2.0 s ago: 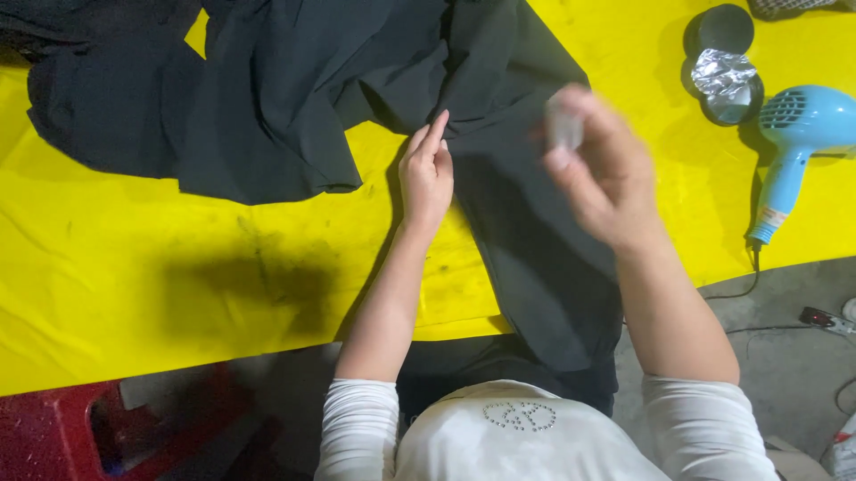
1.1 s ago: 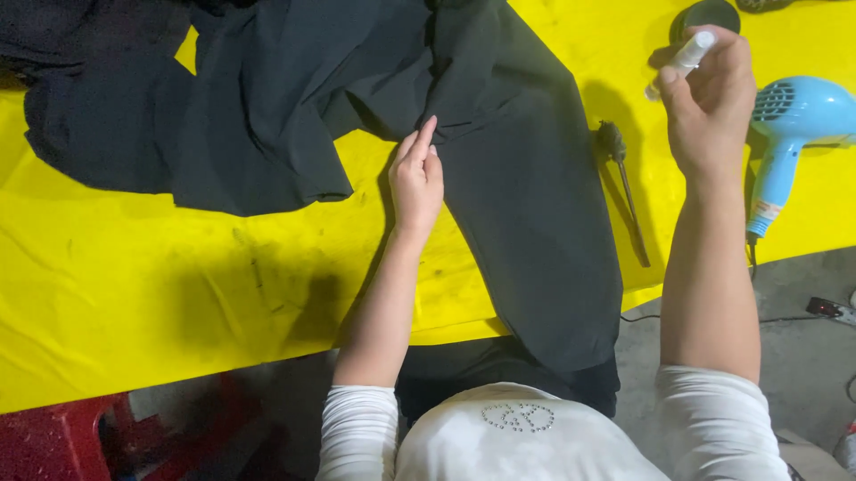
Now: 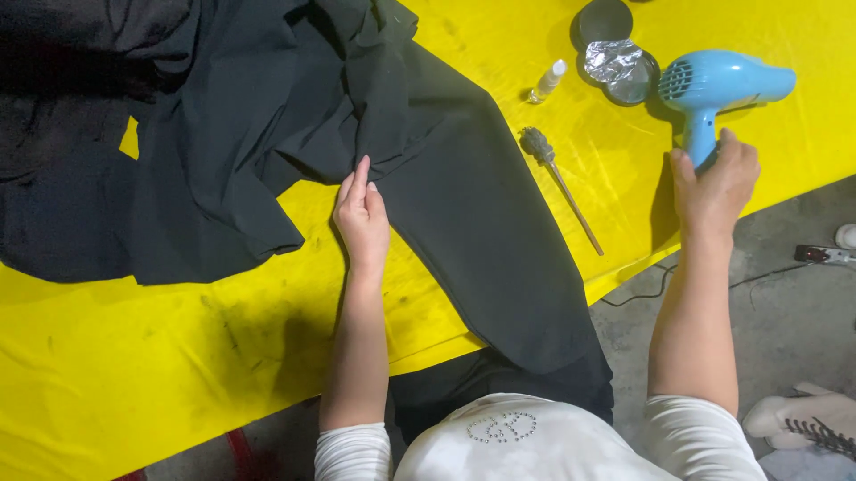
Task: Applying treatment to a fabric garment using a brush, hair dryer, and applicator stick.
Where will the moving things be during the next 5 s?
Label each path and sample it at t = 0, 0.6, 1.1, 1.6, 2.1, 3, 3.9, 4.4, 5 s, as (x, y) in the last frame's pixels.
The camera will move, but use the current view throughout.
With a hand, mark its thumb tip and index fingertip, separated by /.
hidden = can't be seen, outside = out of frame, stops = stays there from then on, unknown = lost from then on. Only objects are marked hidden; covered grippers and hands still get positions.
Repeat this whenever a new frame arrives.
light blue hair dryer: (709, 91) (652, 182) (482, 197) (509, 198) (705, 86) (655, 119) stops
applicator stick with gray padded tip: (558, 180) (558, 180) (558, 180) (558, 180) (558, 180) (558, 180) (551, 191) (519, 195) (654, 55)
left hand: (370, 184)/(368, 160) (365, 188)/(363, 161) (368, 192)/(365, 161) (369, 188)/(367, 163) (370, 187)/(367, 161) (409, 224)/(406, 204) (405, 228)/(392, 190) (404, 225)/(405, 205) (407, 217)/(402, 206)
right hand: (675, 149)/(728, 134) (663, 236)/(648, 244) (521, 244)/(520, 220) (559, 251)/(556, 225) (698, 139)/(730, 129) (597, 172)/(618, 158) (560, 204)/(557, 198) (527, 220)/(520, 197) (676, 84)/(666, 58)

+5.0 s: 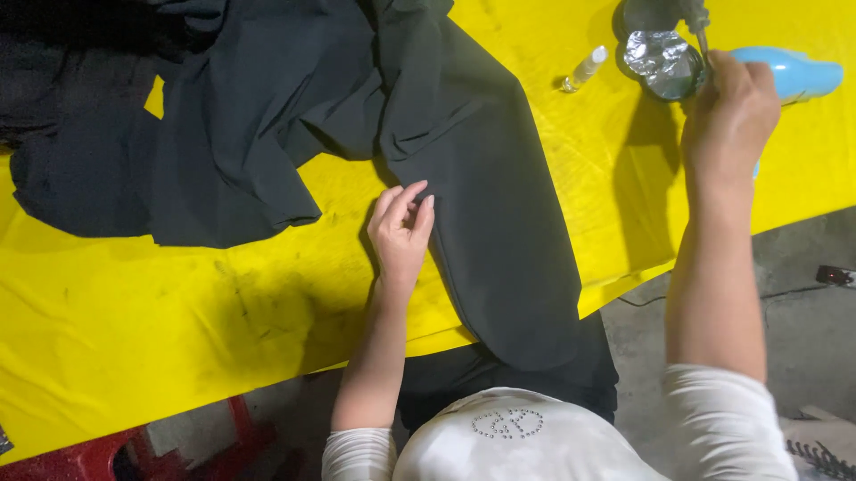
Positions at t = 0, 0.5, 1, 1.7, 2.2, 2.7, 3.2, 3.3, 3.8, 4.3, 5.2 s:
applicator stick with gray padded tip: (704, 47) (684, 16) (687, 11) (481, 215) (544, 165) (508, 186) (491, 195) (487, 194) (504, 185) (530, 167) (566, 163)
left hand: (429, 197)/(424, 185) (410, 192)/(411, 174) (412, 193)/(408, 178) (415, 217)/(400, 183) (414, 210)/(408, 187) (422, 207)/(425, 192) (427, 208)/(427, 193) (423, 208)/(422, 193) (422, 209)/(418, 192) (422, 209)/(421, 193) (422, 209)/(429, 199)
right hand: (723, 80)/(716, 51) (689, 30)/(704, 42) (714, 52)/(705, 17) (500, 244)/(493, 223) (567, 210)/(552, 178) (541, 221)/(517, 200) (524, 225)/(501, 205) (521, 222)/(494, 205) (530, 196)/(518, 193) (553, 196)/(536, 178) (592, 194)/(568, 167)

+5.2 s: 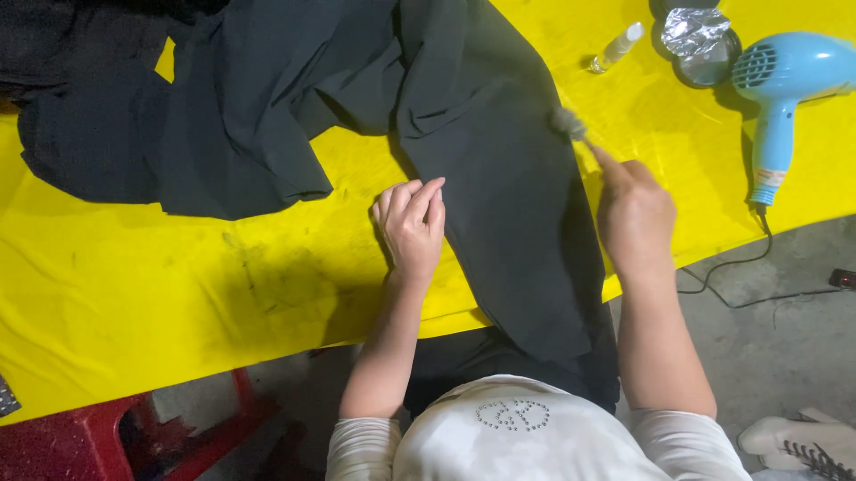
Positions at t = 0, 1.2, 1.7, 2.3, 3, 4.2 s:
small clear spray bottle with white top: (617, 47) (617, 47) (617, 48) (510, 113) (447, 203) hidden
applicator stick with gray padded tip: (591, 147) (664, 142) (801, 147) (677, 161) (543, 172) (609, 128)
left hand: (437, 189)/(446, 179) (502, 154)/(503, 132) (629, 64)/(621, 21) (526, 129)/(518, 85) (459, 214)/(452, 171) (494, 150)/(510, 122)
right hand: (616, 181)/(593, 152) (649, 189)/(629, 161) (734, 203)/(741, 175) (647, 206)/(638, 178) (572, 200)/(550, 175) (627, 165)/(612, 138)

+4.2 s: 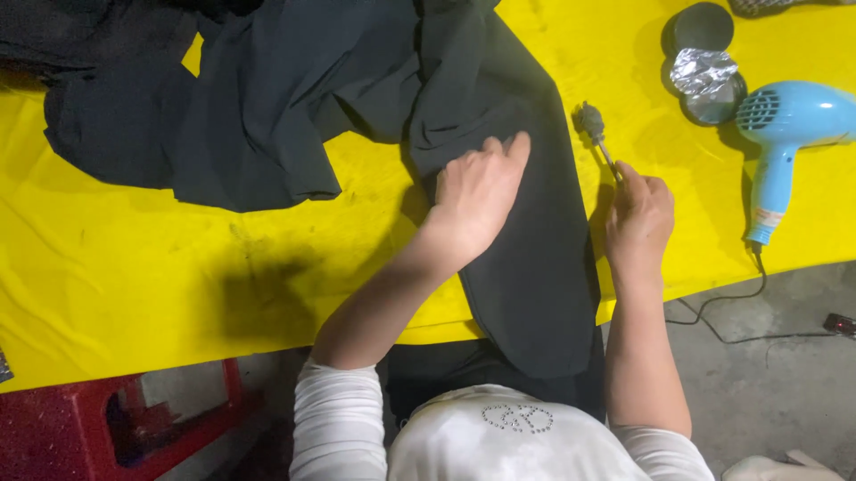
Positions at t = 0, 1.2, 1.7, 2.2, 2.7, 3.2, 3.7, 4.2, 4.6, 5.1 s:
small clear spray bottle with white top: hidden (499, 186) (473, 182) (420, 180) (341, 182) (418, 171) stops
light blue hair dryer: (786, 123) (786, 123) (797, 119) (651, 170) (572, 172) (608, 169) (609, 176) (761, 146) (825, 111) (791, 118)
applicator stick with gray padded tip: (607, 156) (607, 185) stops
left hand: (501, 167)/(518, 141) (504, 203)/(513, 165) (484, 201)/(483, 158) (443, 189)/(424, 162) (364, 183)/(337, 165) (435, 178)/(421, 157) (429, 167)/(427, 157) (430, 169)/(429, 156) stops
right hand: (628, 193)/(616, 165) (671, 178)/(693, 161) (766, 164)/(791, 169) (633, 228)/(633, 205) (577, 220)/(577, 224) (602, 224)/(619, 202) (607, 234)/(605, 210) (715, 206)/(749, 186) (798, 146)/(833, 147) (696, 178)/(731, 165)

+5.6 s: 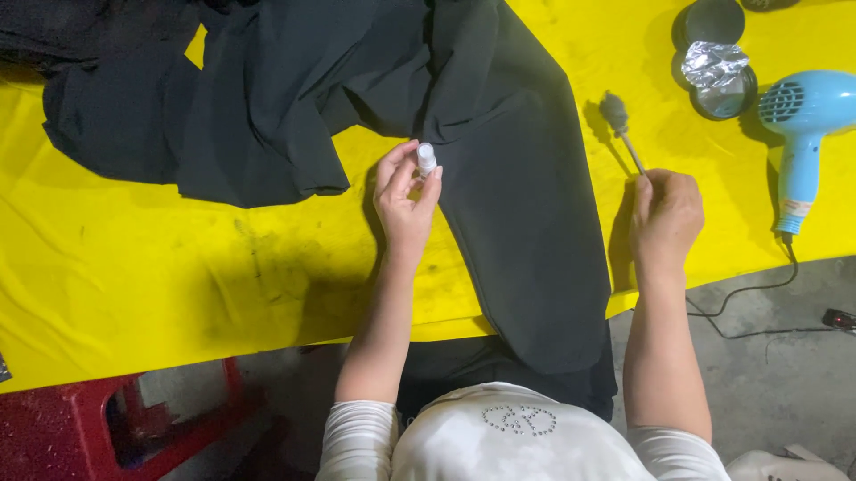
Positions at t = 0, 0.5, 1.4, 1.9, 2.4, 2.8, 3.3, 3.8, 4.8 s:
small clear spray bottle with white top: (424, 163) (428, 164) (444, 162) (456, 155) (440, 159) (432, 161) stops
applicator stick with gray padded tip: (631, 151) (581, 188) (643, 77) (555, 173) (563, 161) (560, 145) (530, 193) (495, 210) (546, 174)
left hand: (439, 167)/(432, 155) (440, 171)/(429, 148) (449, 168)/(439, 149) (458, 167)/(452, 140) (450, 170)/(440, 146) (447, 171)/(431, 149) stops
right hand: (644, 176)/(647, 177) (601, 222)/(596, 200) (659, 147)/(651, 110) (591, 222)/(577, 191) (592, 206)/(581, 185) (592, 192)/(579, 169) (562, 241)/(547, 217) (541, 255)/(519, 233) (572, 220)/(557, 198)

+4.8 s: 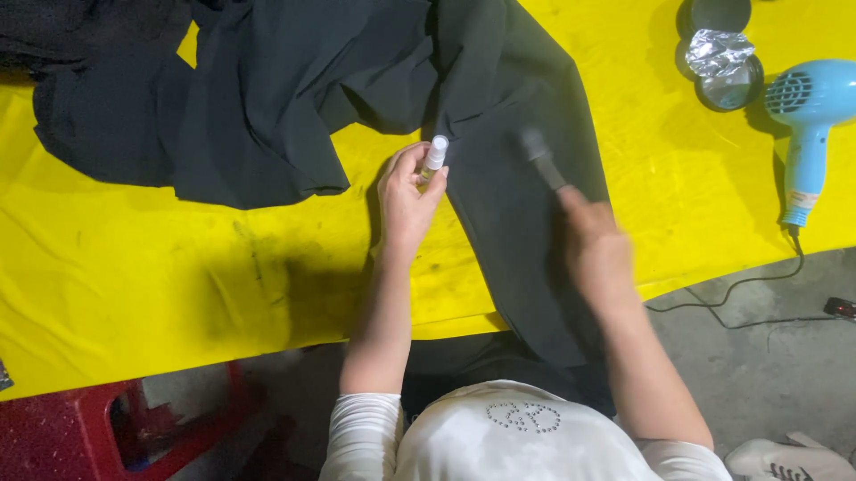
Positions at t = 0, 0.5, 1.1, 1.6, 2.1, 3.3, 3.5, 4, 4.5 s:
small clear spray bottle with white top: (433, 158) (505, 152) (567, 131) (527, 145) (499, 190) hidden hidden (456, 171) (432, 180)
applicator stick with gray padded tip: (551, 174) (627, 166) (643, 175) (641, 174) (625, 175) (629, 174) (624, 178) (557, 202) (569, 185)
left hand: (447, 172)/(433, 149) (502, 171)/(500, 144) (552, 144)/(562, 124) (521, 158)/(520, 141) (489, 189)/(488, 180) (531, 166)/(545, 145) (552, 168)/(566, 143) (474, 167)/(465, 136) (448, 181)/(438, 153)
right hand: (576, 218)/(562, 196) (642, 220)/(637, 188) (652, 225)/(652, 196) (651, 226)/(649, 196) (638, 227)/(637, 197) (644, 227)/(642, 198) (640, 228)/(638, 198) (585, 244)/(576, 217) (591, 228)/(579, 202)

